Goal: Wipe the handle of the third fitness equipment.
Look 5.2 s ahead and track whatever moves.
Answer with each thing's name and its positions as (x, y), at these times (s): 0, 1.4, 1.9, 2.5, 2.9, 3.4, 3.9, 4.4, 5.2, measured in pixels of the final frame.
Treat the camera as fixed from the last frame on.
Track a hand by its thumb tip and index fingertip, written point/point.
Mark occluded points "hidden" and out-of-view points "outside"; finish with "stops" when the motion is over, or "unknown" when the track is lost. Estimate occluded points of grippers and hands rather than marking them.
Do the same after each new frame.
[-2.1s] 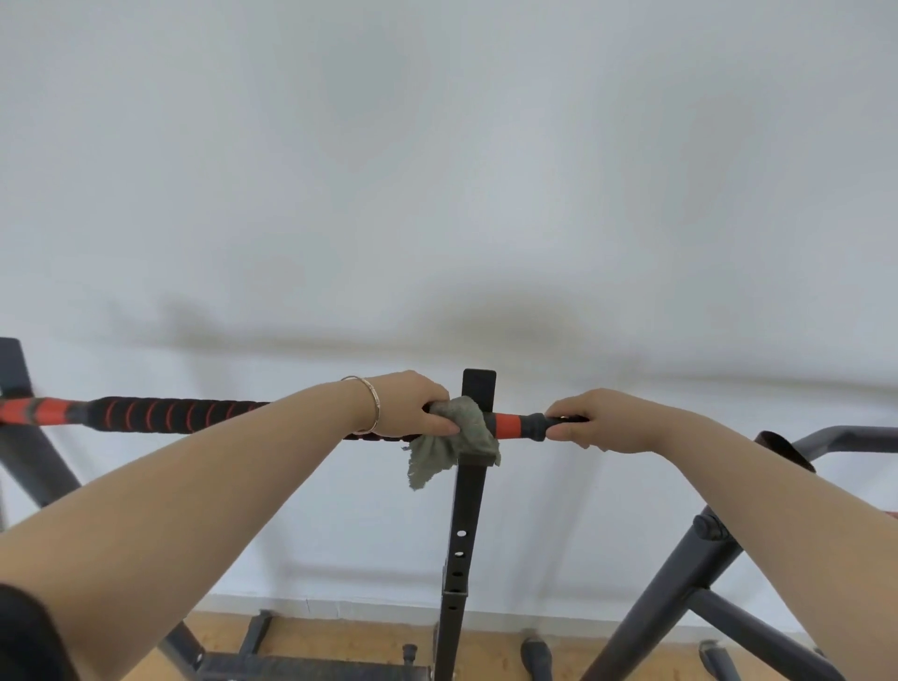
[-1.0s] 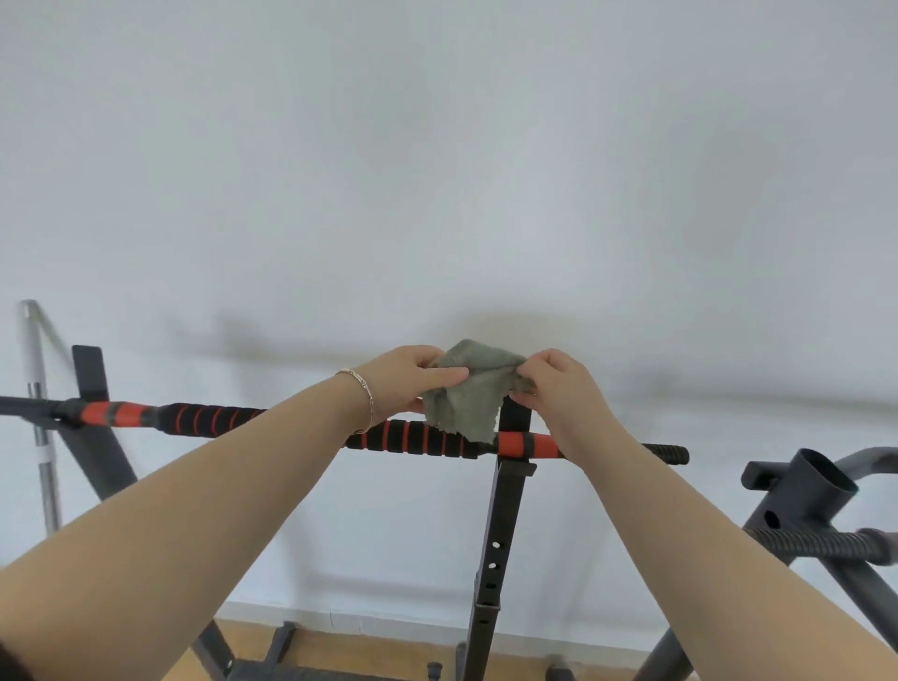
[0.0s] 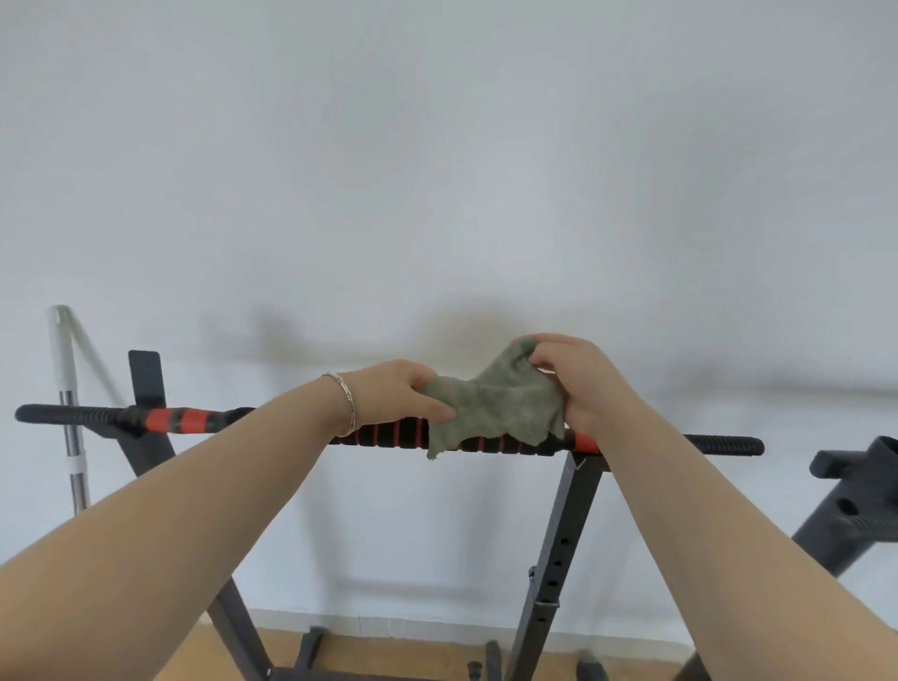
grey-green cloth: (502, 404) (467, 437) (465, 438) (492, 433) (489, 445) (475, 450) (489, 435) (482, 432) (475, 434)
black and red barbell bar: (382, 431) (379, 428) (372, 427) (367, 432) (372, 429) (361, 425) stops
left hand: (454, 412)/(446, 408) (402, 402)/(394, 409) (384, 421)/(375, 430) (349, 422)/(360, 413) (354, 420)/(359, 419) (372, 403)/(354, 430) (384, 400)/(358, 426) (375, 404)/(344, 446) (367, 402)/(347, 431)
right hand: (534, 367)/(509, 352) (461, 442)/(476, 423) (454, 404)/(488, 442) (446, 416)/(471, 429) (460, 425)/(457, 429) (450, 407)/(464, 430) (450, 417)/(451, 420) (456, 429)/(456, 431) (430, 406)/(440, 428)

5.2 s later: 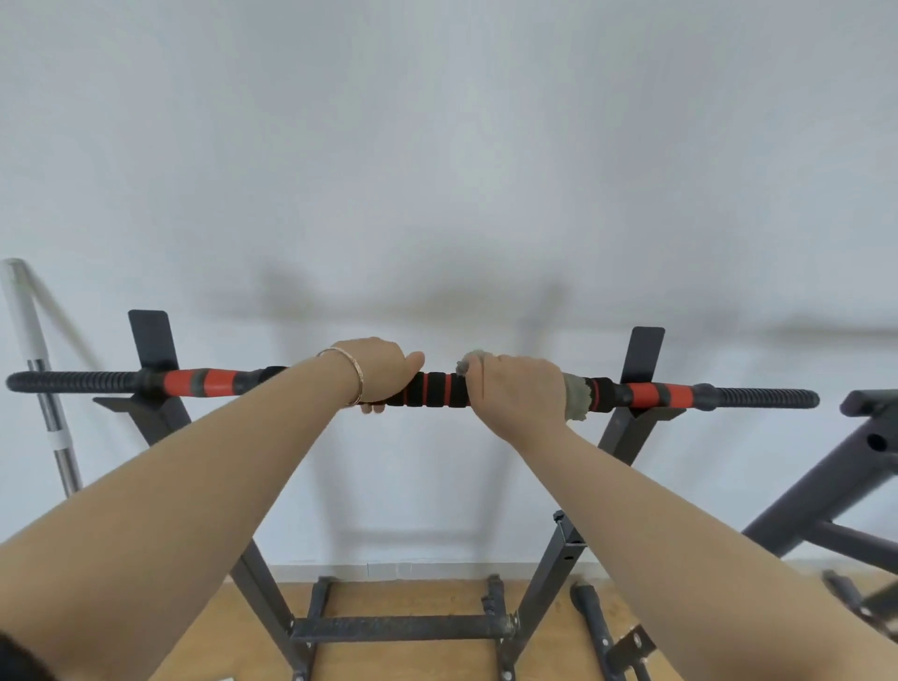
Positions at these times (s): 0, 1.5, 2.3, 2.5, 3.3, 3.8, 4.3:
grey-green cloth: (533, 389) (522, 393) (491, 380) (468, 387) (492, 394) (446, 409) (475, 399)
left hand: (409, 359)/(388, 391) (398, 365)/(373, 408) (378, 359)/(353, 403) (352, 380)/(348, 373) (350, 383)/(337, 389) (328, 395)/(330, 394) (334, 380)/(328, 382)
right hand: (486, 362)/(491, 384) (477, 383)/(478, 389) (450, 376)/(431, 373) (445, 372)/(431, 387) (454, 400)/(441, 394) (428, 394)/(422, 415) (432, 390)/(421, 396)

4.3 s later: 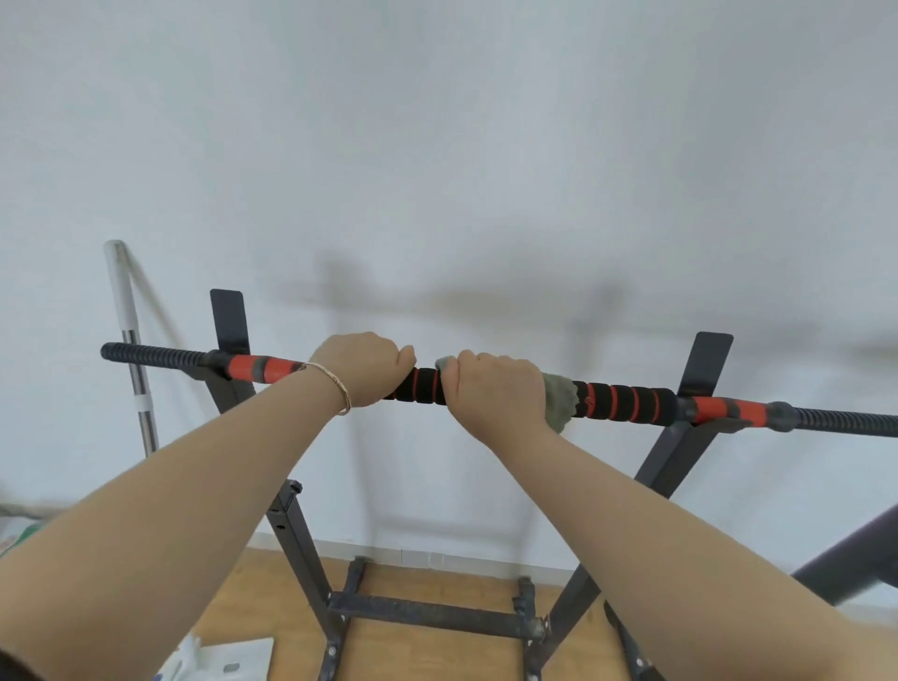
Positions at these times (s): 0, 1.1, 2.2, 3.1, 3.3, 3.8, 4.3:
grey-green cloth: (522, 395) (518, 391) (463, 398) (475, 414) (453, 419) (462, 410) (446, 384)
left hand: (386, 366)/(380, 368) (378, 378)/(380, 380) (368, 363)/(352, 379) (349, 372)/(353, 376) (351, 375)/(357, 376) (365, 366)/(358, 364) (342, 360)/(343, 359)
right hand: (479, 382)/(468, 387) (478, 385)/(469, 385) (445, 397)/(441, 414) (434, 352)/(452, 395) (433, 347)/(452, 377) (451, 367)/(456, 375) (429, 335)/(425, 370)

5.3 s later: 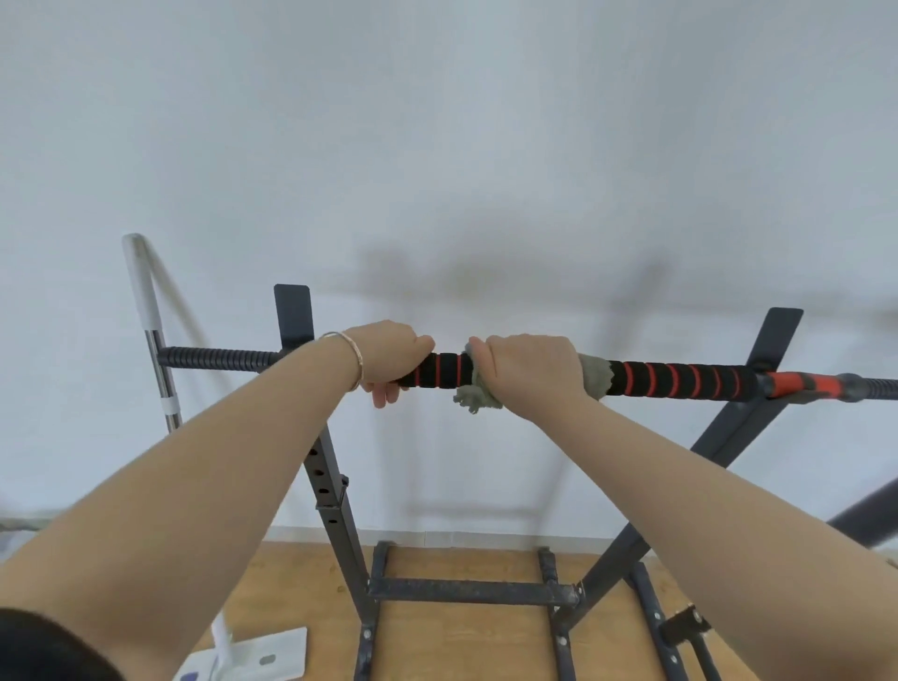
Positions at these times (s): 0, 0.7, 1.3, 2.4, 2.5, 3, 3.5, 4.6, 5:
grey-green cloth: (533, 381) (497, 379) (502, 379) (503, 372) (507, 381) (465, 383) (497, 376) (470, 380) (498, 376)
left hand: (419, 347)/(404, 376) (404, 356)/(394, 358) (382, 357)/(388, 349) (381, 363)/(382, 356) (389, 350)/(374, 376) (363, 376)/(370, 364) (371, 359)/(376, 353) (363, 353)/(373, 349) (371, 356)/(371, 358)
right hand: (493, 375)/(489, 360) (476, 342)/(487, 371) (474, 353)/(481, 358) (457, 356)/(462, 362) (450, 365)/(462, 370) (446, 348)/(454, 373) (469, 373)/(467, 365) (442, 341)/(452, 365) (468, 358)/(470, 366)

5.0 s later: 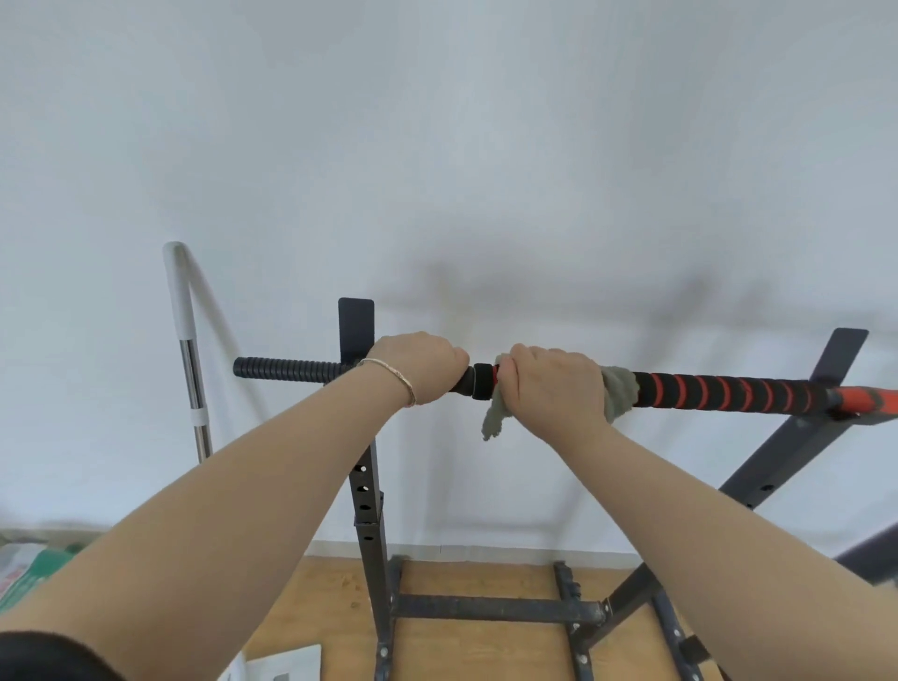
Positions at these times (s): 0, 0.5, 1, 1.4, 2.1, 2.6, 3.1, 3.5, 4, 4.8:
grey-green cloth: (561, 393) (533, 391) (594, 384) (616, 396) (588, 380) (569, 387) (563, 391) (564, 395) (539, 392) (527, 393)
black and red barbell bar: (582, 386) (585, 388) (592, 383) (592, 382) (589, 379) (593, 385) (601, 390) (593, 389) (602, 389) (601, 384)
left hand: (428, 370)/(429, 373) (432, 370)/(430, 380) (585, 384)/(575, 363) (614, 394)/(596, 403) (598, 383)/(550, 367) (570, 347)/(530, 381) (566, 363)/(511, 385) (558, 362)/(514, 387) (530, 366)/(487, 378) (540, 349)/(496, 379)
right hand: (529, 374)/(532, 382) (498, 350)/(516, 381) (635, 363)/(621, 370) (648, 373)/(636, 376) (633, 360)/(640, 386) (650, 383)/(664, 394) (648, 369)/(675, 402) (603, 364)/(614, 399) (638, 385)/(645, 395) (634, 360)/(608, 391)

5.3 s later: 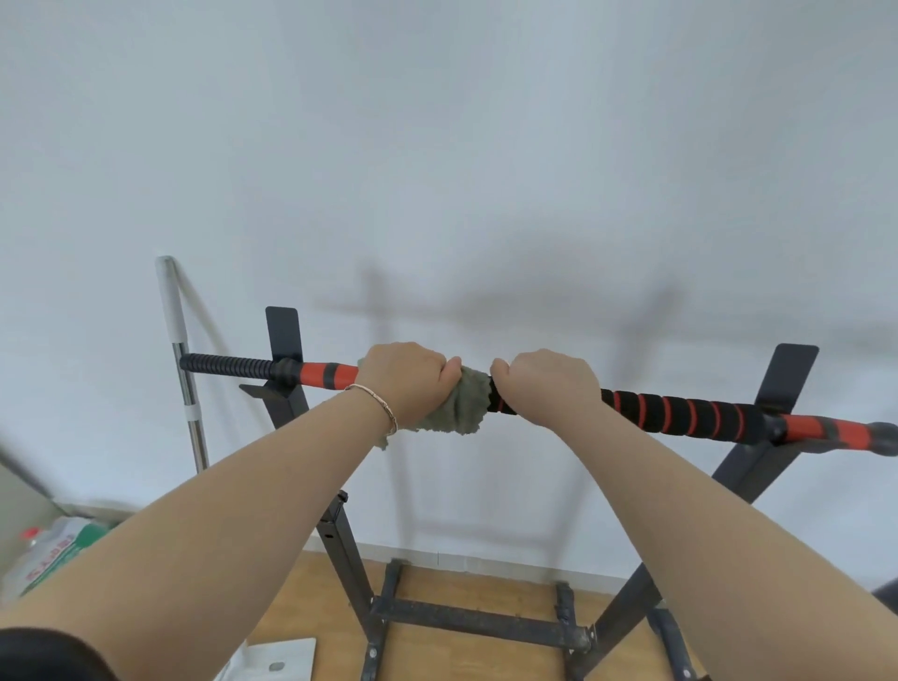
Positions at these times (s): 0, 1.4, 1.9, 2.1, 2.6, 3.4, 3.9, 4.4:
grey-green cloth: (449, 402) (407, 403) (409, 403) (403, 405) (399, 405) (382, 398) (349, 384) (342, 371)
black and red barbell bar: (516, 397) (507, 400) (504, 400) (494, 400) (502, 401) (488, 402) (495, 385) (497, 375)
left hand: (453, 354)/(420, 386) (408, 359)/(379, 386) (405, 362)/(379, 389) (399, 357)/(363, 395) (384, 362)/(358, 383) (359, 364)/(354, 368) (358, 363)/(329, 356) (350, 353)/(317, 348)
right hand: (527, 374)/(523, 388) (486, 384)/(489, 404) (487, 386)/(483, 392) (471, 369)/(477, 404) (467, 384)/(466, 395) (446, 363)/(438, 395) (450, 356)/(452, 377) (428, 349)/(437, 354)

